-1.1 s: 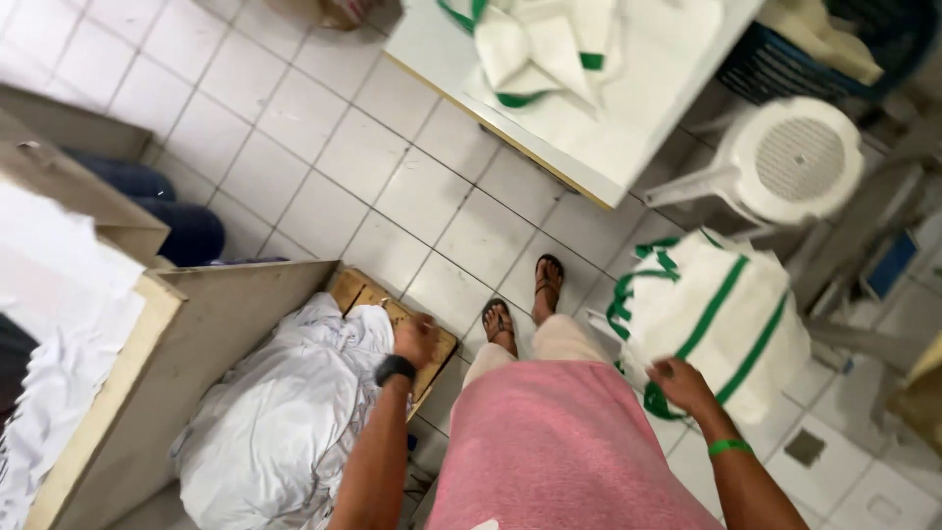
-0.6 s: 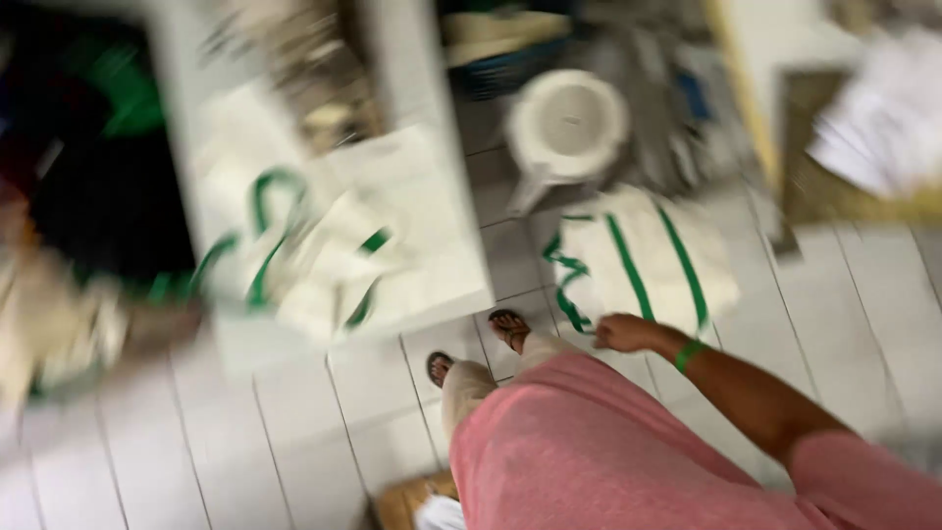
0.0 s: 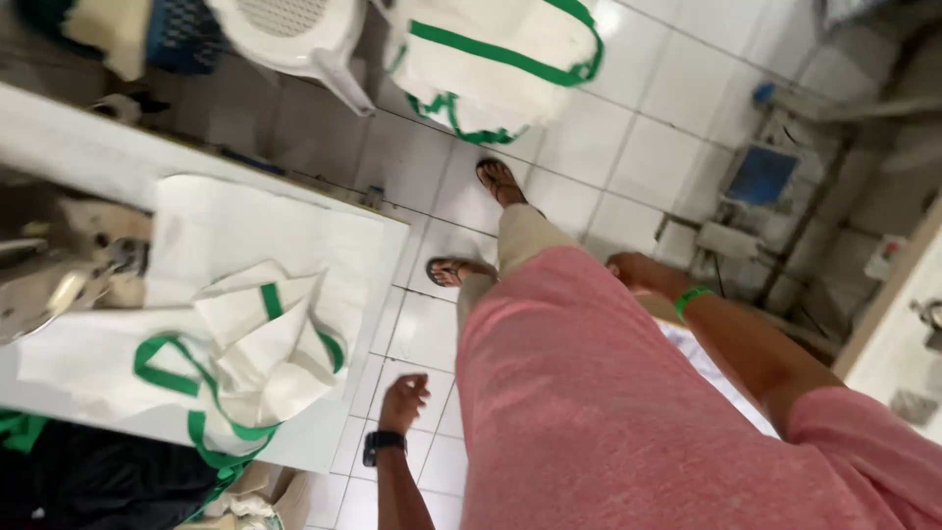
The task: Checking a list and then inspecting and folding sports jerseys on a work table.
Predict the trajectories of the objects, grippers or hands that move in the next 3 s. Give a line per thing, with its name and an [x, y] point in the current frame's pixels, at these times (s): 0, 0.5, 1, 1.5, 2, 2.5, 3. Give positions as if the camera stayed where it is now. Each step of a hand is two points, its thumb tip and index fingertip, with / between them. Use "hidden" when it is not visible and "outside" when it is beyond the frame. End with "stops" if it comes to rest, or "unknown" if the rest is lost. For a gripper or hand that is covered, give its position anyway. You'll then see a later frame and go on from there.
left hand: [429, 375]/[427, 380] [475, 303]/[471, 303] [492, 295]/[489, 301] [431, 307]/[433, 329] [237, 403]/[222, 399] [297, 336]/[286, 337] [318, 503]/[306, 514]
right hand: [602, 283]/[603, 273] [640, 179]/[641, 176] [645, 120]/[646, 121] [542, 113]/[565, 100] [502, 192]/[509, 182] [438, 145]/[447, 133] [175, 56]/[173, 53]

